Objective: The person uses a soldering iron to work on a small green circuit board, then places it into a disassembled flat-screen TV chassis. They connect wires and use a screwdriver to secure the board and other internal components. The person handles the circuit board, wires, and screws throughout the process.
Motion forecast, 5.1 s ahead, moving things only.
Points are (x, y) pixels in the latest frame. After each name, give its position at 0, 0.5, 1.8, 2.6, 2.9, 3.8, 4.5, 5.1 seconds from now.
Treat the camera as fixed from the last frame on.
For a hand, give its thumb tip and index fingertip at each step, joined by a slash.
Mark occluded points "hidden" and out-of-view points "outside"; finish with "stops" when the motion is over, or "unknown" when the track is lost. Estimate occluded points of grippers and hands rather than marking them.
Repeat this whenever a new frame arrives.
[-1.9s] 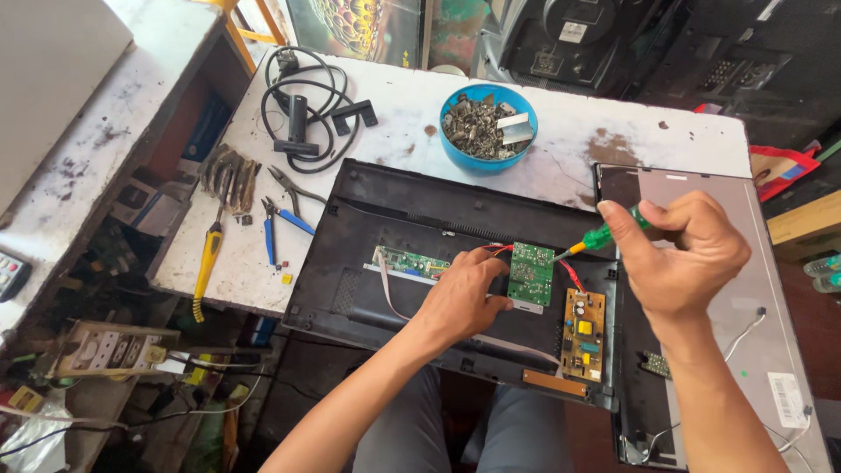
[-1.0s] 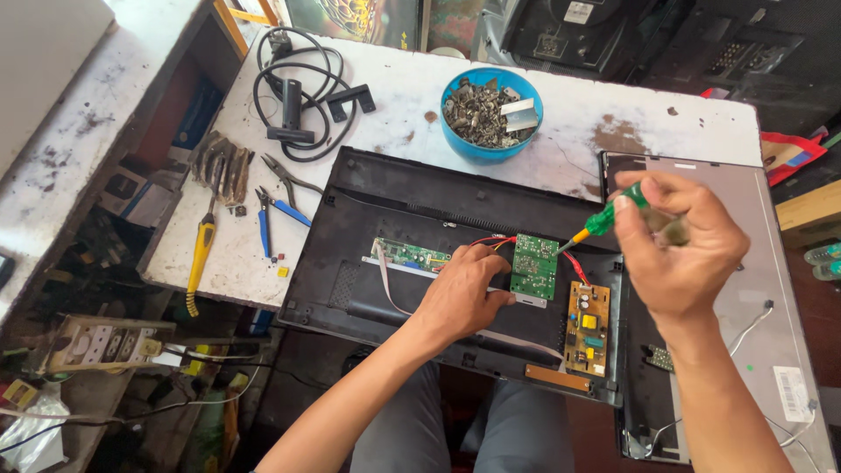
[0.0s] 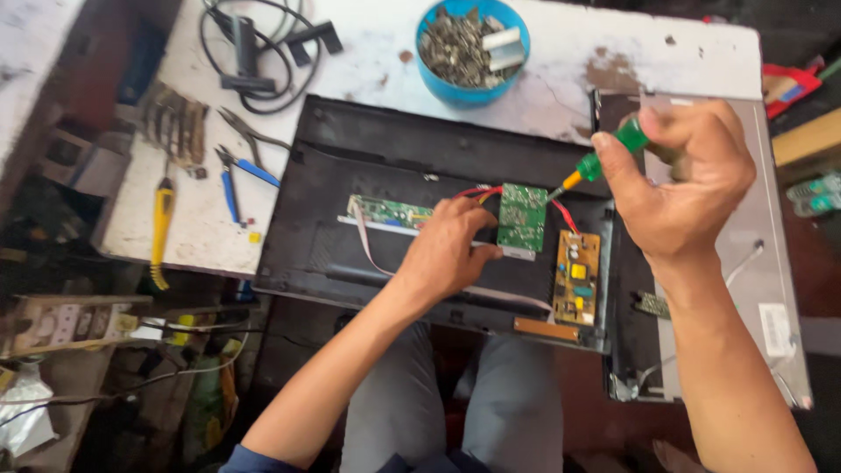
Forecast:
green and yellow screwdriver: (593, 166) (590, 169) (591, 164) (597, 167) (596, 175) (697, 206) (691, 230) (691, 230)
left hand: (497, 252)/(491, 221) (495, 249)/(489, 220) (491, 247)/(505, 209) (490, 248)/(502, 210) (492, 254)/(502, 215) (512, 277)/(516, 237) (497, 251)/(492, 237) (491, 258)/(496, 246)
right hand: (616, 136)/(655, 148) (613, 133)/(648, 145) (619, 140)/(651, 139) (620, 128)/(657, 133) (610, 164)/(647, 154) (695, 225)/(708, 228) (550, 266)/(552, 253) (537, 259)/(540, 250)

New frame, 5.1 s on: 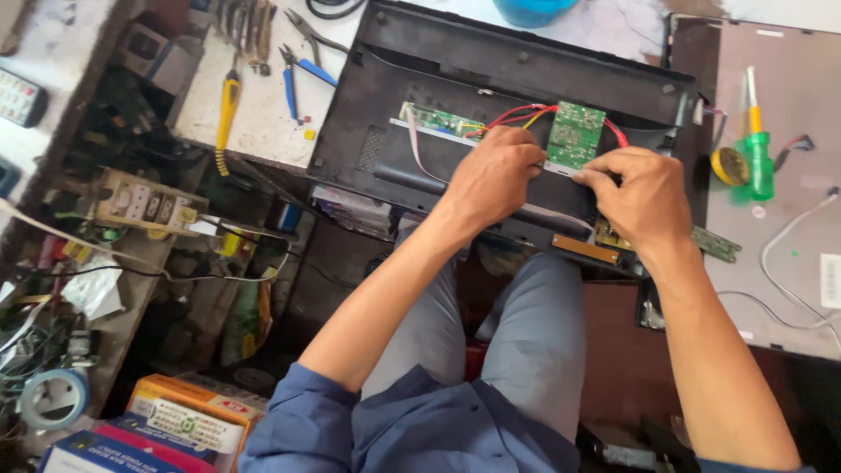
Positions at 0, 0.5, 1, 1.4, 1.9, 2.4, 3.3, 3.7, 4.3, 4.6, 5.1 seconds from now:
green and yellow screwdriver: (756, 137) (756, 137) (756, 137) (762, 132) (742, 137) (654, 150) (646, 150) (640, 154) (644, 170) (670, 169) (662, 191)
black TV chassis with circuit boards: (503, 141) (503, 141) (503, 141) (488, 135) (496, 142) (501, 151) (503, 157) (511, 159) (493, 187) (496, 188) (488, 188)
left hand: (536, 168)/(542, 155) (399, 252)/(387, 232) (445, 272)/(434, 250) (466, 259)/(457, 238) (496, 253)/(484, 232) (484, 248)/(491, 230) (482, 251)/(490, 236) (495, 269)/(457, 239) (510, 294)/(469, 263) stops
right hand: (583, 172)/(587, 164) (562, 252)/(557, 239) (529, 240)/(556, 184) (739, 139)/(759, 128) (749, 169)/(759, 133) (685, 175)/(679, 146) (693, 174)/(673, 146) (734, 174)/(665, 147) (679, 203)/(654, 158) (686, 206)/(662, 165) (680, 212)/(682, 183)

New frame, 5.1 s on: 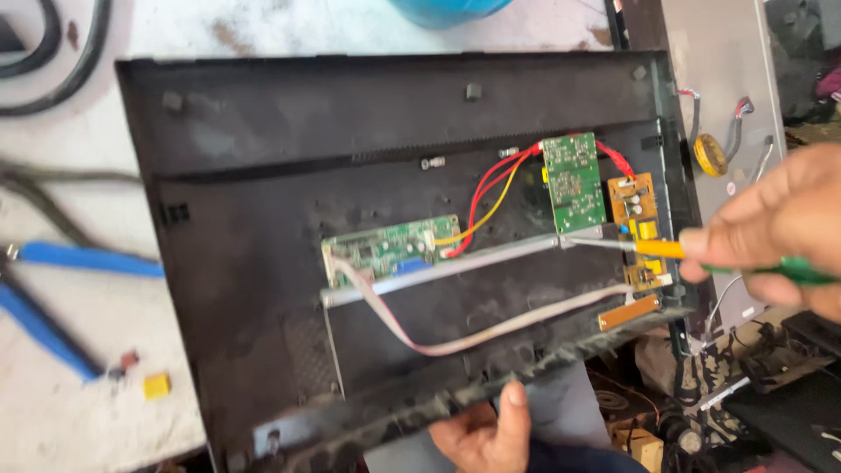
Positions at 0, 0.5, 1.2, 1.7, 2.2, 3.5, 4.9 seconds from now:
green and yellow screwdriver: (679, 251) (621, 224) (739, 66) outside hidden hidden hidden
black TV chassis with circuit boards: (423, 243) (433, 226) (431, 203) (484, 284) (591, 266) (603, 35) (547, 7)
left hand: (514, 391)/(449, 359) (488, 373)/(435, 344) (448, 333)/(418, 314) (458, 383)/(418, 370) (625, 450)/(491, 434) unknown
right hand: (692, 262)/(672, 217) (667, 243)/(655, 205) (711, 77)/(705, 73) (764, 148)/(750, 114) (814, 163)/outside outside outside

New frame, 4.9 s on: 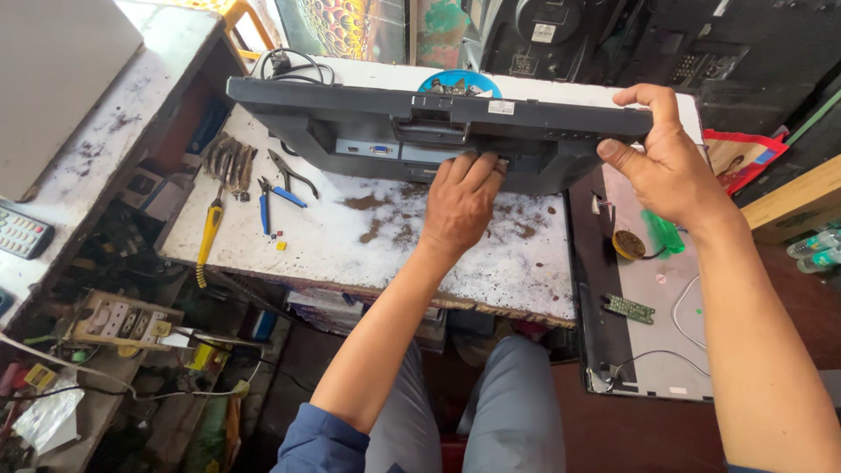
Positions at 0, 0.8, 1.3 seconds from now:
black TV chassis with circuit boards: (440, 131) (432, 136) (432, 150)
left hand: (492, 182)/(500, 164) (490, 182)/(497, 174) (434, 236)/(415, 213)
right hand: (600, 148)/(620, 101) (594, 154)/(624, 105) (594, 175)/(626, 123)

